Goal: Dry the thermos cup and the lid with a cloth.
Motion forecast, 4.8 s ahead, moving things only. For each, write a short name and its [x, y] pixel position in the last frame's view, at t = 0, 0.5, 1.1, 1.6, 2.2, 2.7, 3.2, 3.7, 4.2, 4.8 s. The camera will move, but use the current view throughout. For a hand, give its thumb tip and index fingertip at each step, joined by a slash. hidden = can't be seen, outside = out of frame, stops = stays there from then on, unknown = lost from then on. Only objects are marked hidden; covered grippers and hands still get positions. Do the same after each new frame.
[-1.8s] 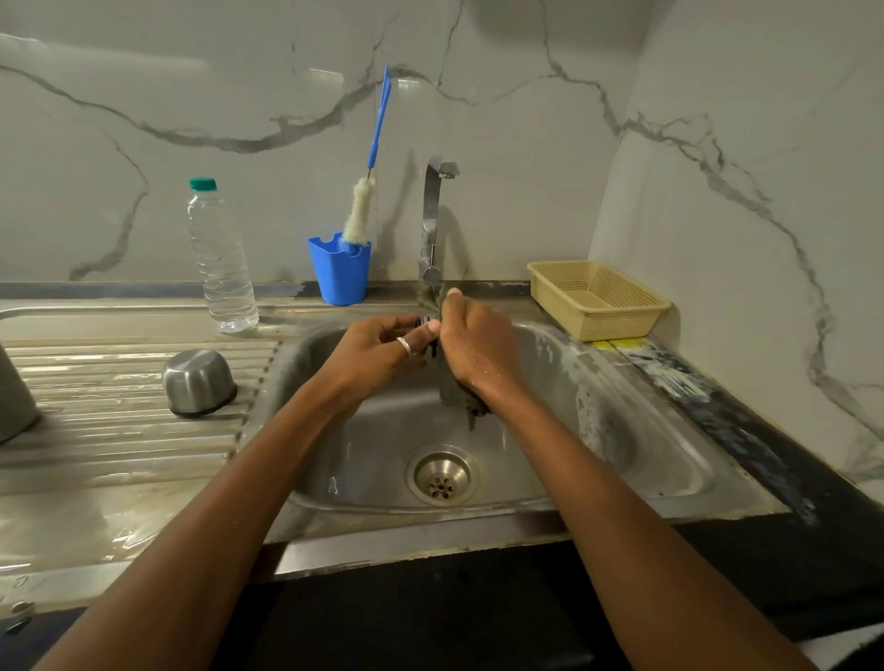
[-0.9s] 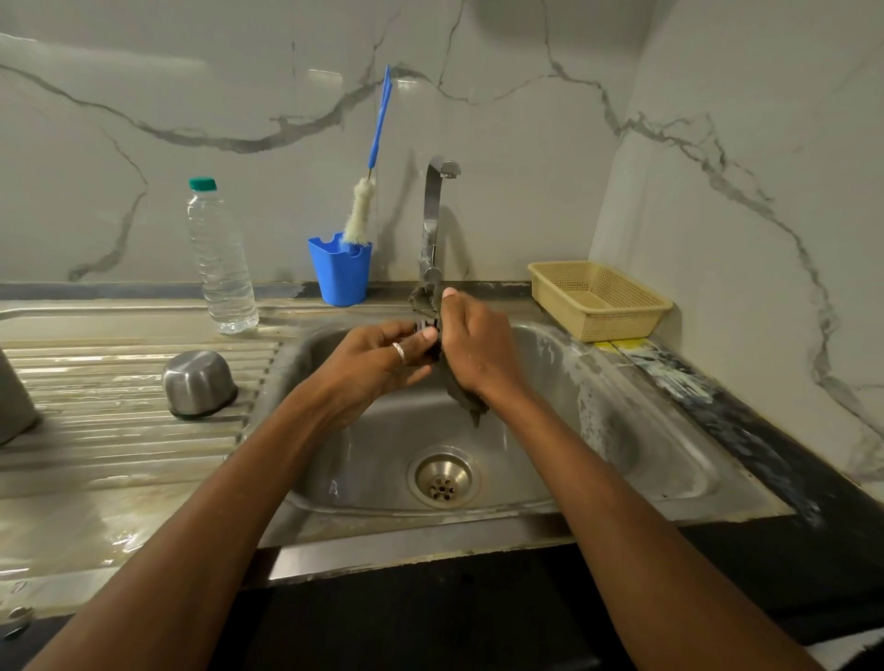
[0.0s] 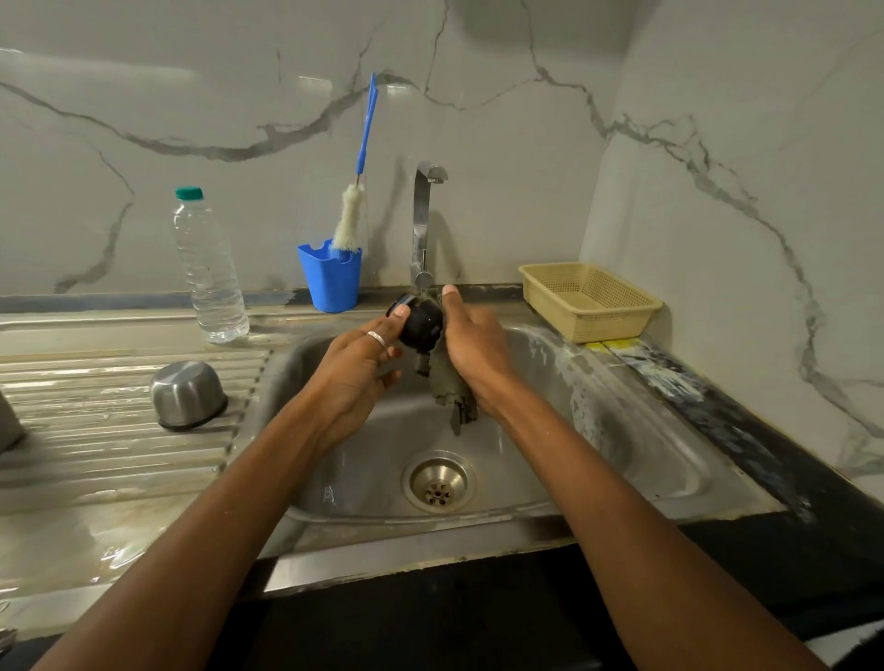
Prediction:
black thermos stopper lid: [417, 322] [411, 330] [394, 331] [407, 329] [400, 330] [382, 330] [395, 343] [385, 344] [399, 341] [400, 347]
olive-grey cloth: [446, 374] [441, 378] [434, 369] [431, 370] [444, 379] [433, 365] [447, 381] [440, 375] [459, 395] [457, 395]
left hand: [404, 309]/[419, 319] [393, 312]/[419, 327] [382, 320]/[403, 329] [387, 321]/[409, 330] [418, 345]/[408, 316] [402, 341]/[396, 315] [421, 365]/[417, 328] [409, 363]/[402, 325] [413, 368]/[396, 327] [432, 370]/[415, 339]
right hand: [449, 284]/[435, 338] [430, 284]/[431, 318] [410, 299]/[403, 286] [435, 300]/[410, 337] [432, 311]/[422, 329] [413, 324]/[394, 306] [427, 328]/[408, 317] [413, 326]/[391, 313] [429, 350]/[423, 371] [424, 340]/[421, 334]

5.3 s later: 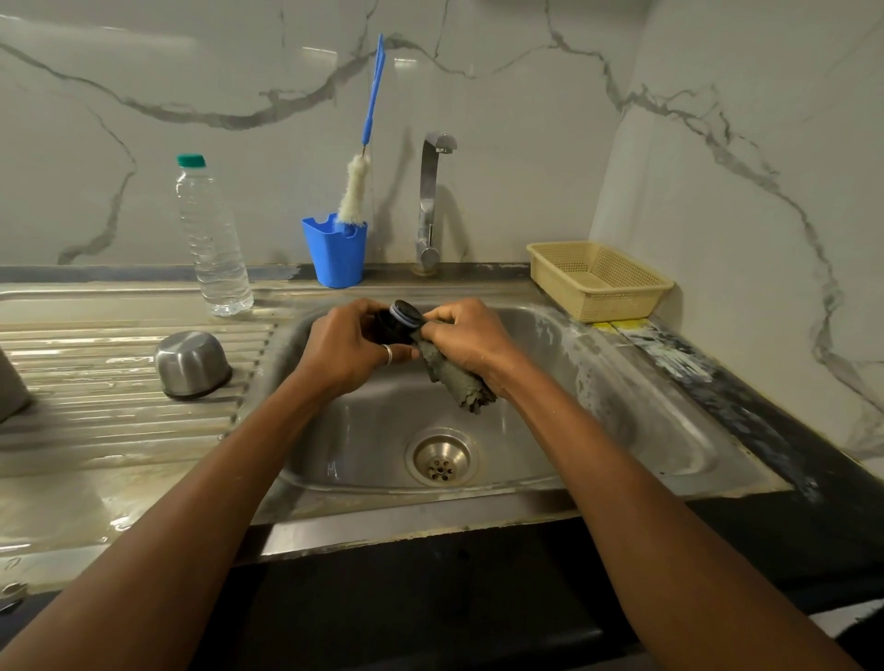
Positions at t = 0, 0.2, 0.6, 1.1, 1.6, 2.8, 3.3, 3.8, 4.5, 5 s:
black thermos stopper lid: [395, 324] [382, 320] [405, 317] [388, 317] [385, 320] [92, 331] [118, 355] [121, 354] [108, 364] [108, 364]
steel thermos cup: [191, 364] [191, 364] [191, 364] [191, 364] [191, 364] [191, 364] [191, 364] [191, 364] [278, 305] [389, 299]
olive-grey cloth: [453, 372] [446, 372] [460, 369] [453, 366] [449, 371] [309, 379] [320, 382] [318, 381] [417, 308] [445, 318]
left hand: [422, 358]/[398, 320] [406, 349]/[367, 314] [413, 347]/[393, 317] [411, 347]/[367, 307] [408, 349]/[374, 313] [132, 349]/[81, 315] [141, 379]/[105, 351] [138, 377]/[87, 352] [300, 292]/[273, 293] [399, 291]/[389, 286]
right hand: [425, 329]/[410, 328] [417, 333]/[406, 342] [439, 328]/[425, 336] [423, 321]/[425, 341] [413, 330]/[421, 346] [308, 336]/[301, 343] [313, 340]/[308, 347] [312, 339]/[309, 346] [438, 278]/[403, 284] [462, 306]/[430, 300]

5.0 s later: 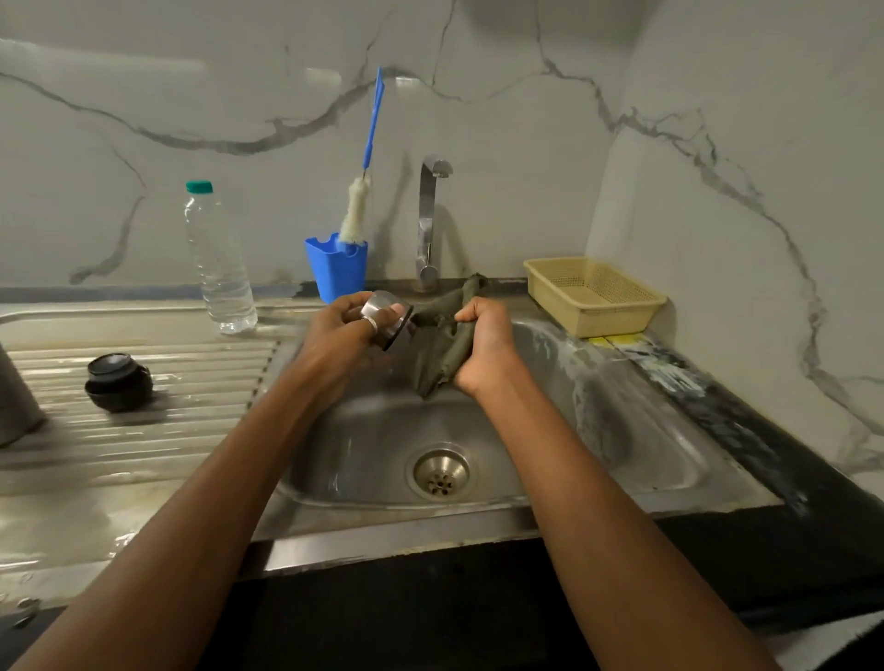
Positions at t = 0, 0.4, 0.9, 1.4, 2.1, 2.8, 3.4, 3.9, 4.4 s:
steel thermos cup: [388, 318] [393, 329] [362, 309] hidden hidden hidden [383, 338] [386, 327] hidden
olive-grey cloth: [442, 336] [444, 340] [381, 348] [406, 367] [421, 374] [401, 378] [406, 370] [409, 365] [398, 367]
left hand: [398, 311]/[389, 306] [416, 339]/[385, 308] [373, 326]/[383, 326] [389, 308]/[400, 320] [395, 281]/[389, 303] [366, 283]/[421, 316] [356, 278]/[415, 327] [365, 278]/[405, 326] [356, 288]/[400, 326]
right hand: [459, 325]/[427, 319] [461, 306]/[436, 310] [385, 285]/[367, 272] [411, 299]/[400, 335] [425, 290]/[413, 328] [398, 303]/[404, 331] [367, 367]/[378, 352] [372, 372]/[387, 358] [363, 375]/[393, 356]

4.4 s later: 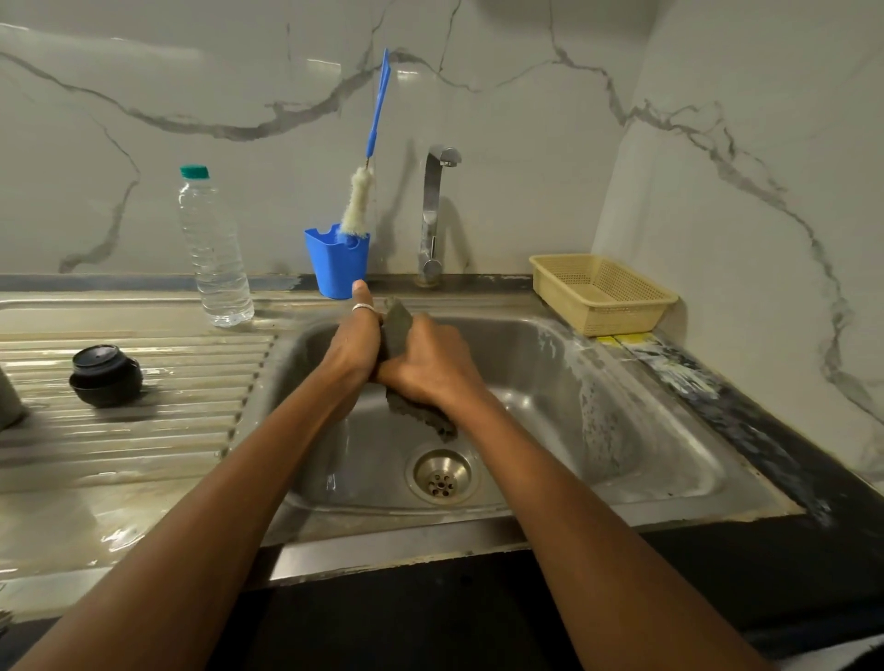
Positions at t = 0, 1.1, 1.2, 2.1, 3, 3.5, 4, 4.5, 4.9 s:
steel thermos cup: hidden hidden [381, 338] [376, 350] [368, 325] [357, 318] [378, 309] [375, 306] [388, 304]
olive-grey cloth: [401, 362] [400, 371] [408, 376] [407, 376] [406, 323] [391, 332] [394, 314] [386, 349] [390, 354]
left hand: [358, 279]/[404, 320] [357, 273]/[408, 313] [345, 271]/[410, 319] [366, 295]/[385, 309] [351, 285]/[379, 307] [334, 266]/[362, 296] [363, 279]/[376, 292] [362, 280]/[368, 293] [375, 292]/[384, 305]
right hand: [364, 370]/[396, 351] [370, 387]/[393, 355] [364, 375]/[370, 361] [370, 307]/[363, 336] [374, 319]/[392, 313] [392, 337]/[380, 302] [387, 338]/[369, 317] [376, 352]/[361, 306] [366, 308]/[368, 313]

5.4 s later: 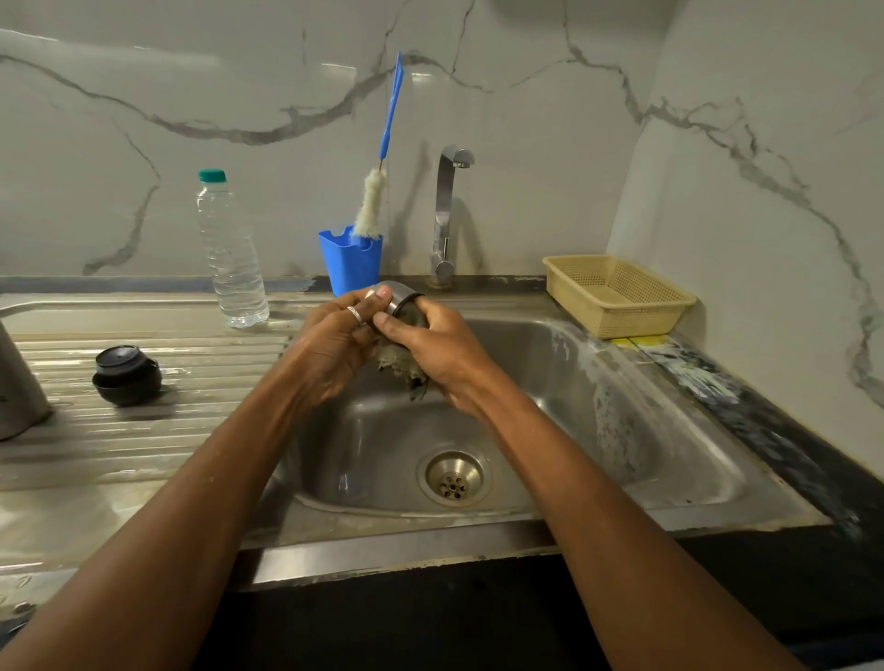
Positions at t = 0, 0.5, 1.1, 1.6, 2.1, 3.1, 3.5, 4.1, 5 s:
steel thermos cup: [398, 304] [404, 307] [403, 313] [394, 318] [390, 322] [322, 311] [209, 326] [210, 348] [205, 377]
olive-grey cloth: [401, 356] [409, 355] [417, 365] [415, 361] [429, 353] [395, 330] [388, 341] [378, 346] [362, 350]
left hand: [387, 292]/[399, 299] [390, 295]/[398, 291] [391, 290]/[406, 306] [395, 295]/[402, 301] [404, 312]/[407, 292] [357, 310]/[317, 285] [217, 341]/[204, 300] [208, 340]/[208, 333] [253, 336]/[213, 310]
right hand: [375, 318]/[380, 308] [389, 303]/[384, 308] [394, 343]/[385, 315] [389, 344]/[383, 319] [397, 330]/[386, 326] [392, 285]/[383, 294] [387, 299]/[377, 308] [376, 306]/[368, 315] [368, 307]/[355, 317]

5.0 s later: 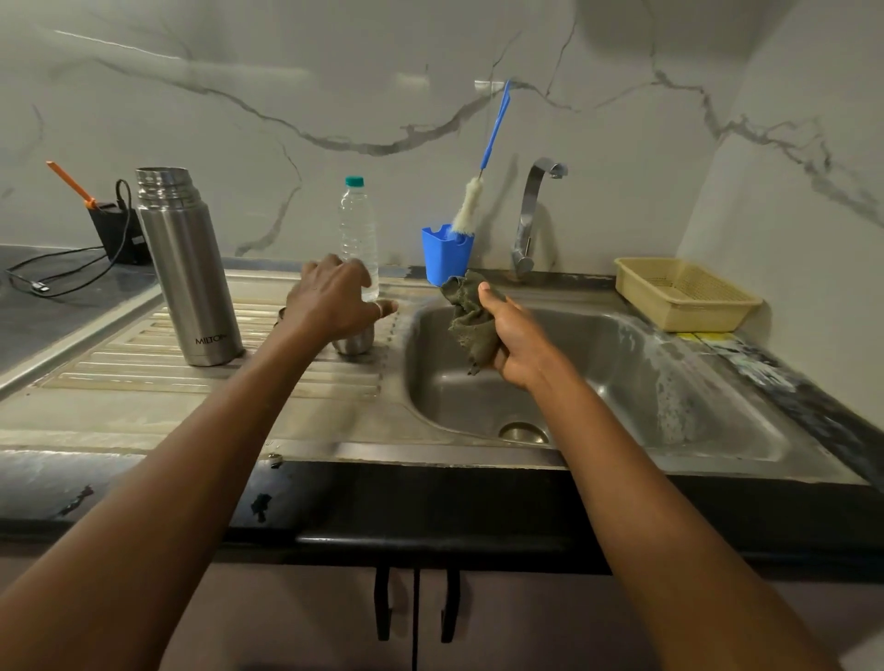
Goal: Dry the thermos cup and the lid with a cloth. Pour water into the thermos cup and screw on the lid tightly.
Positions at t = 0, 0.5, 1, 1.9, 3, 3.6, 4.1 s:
olive-grey cloth: [470, 320] [488, 320] [521, 341] [599, 324] [683, 259] [697, 292] [697, 292]
left hand: [395, 302]/[363, 282] [478, 277]/[472, 296] [521, 299]/[509, 285] [573, 312]/[550, 296] [651, 242]/[643, 227] [660, 252]/[649, 249] [610, 271]/[584, 269]
right hand: [478, 286]/[465, 294] [511, 276]/[470, 285] [515, 287]/[504, 300] [609, 286]/[602, 287] [711, 245]/[728, 226] [709, 247]/[718, 251] [634, 268]/[637, 283]

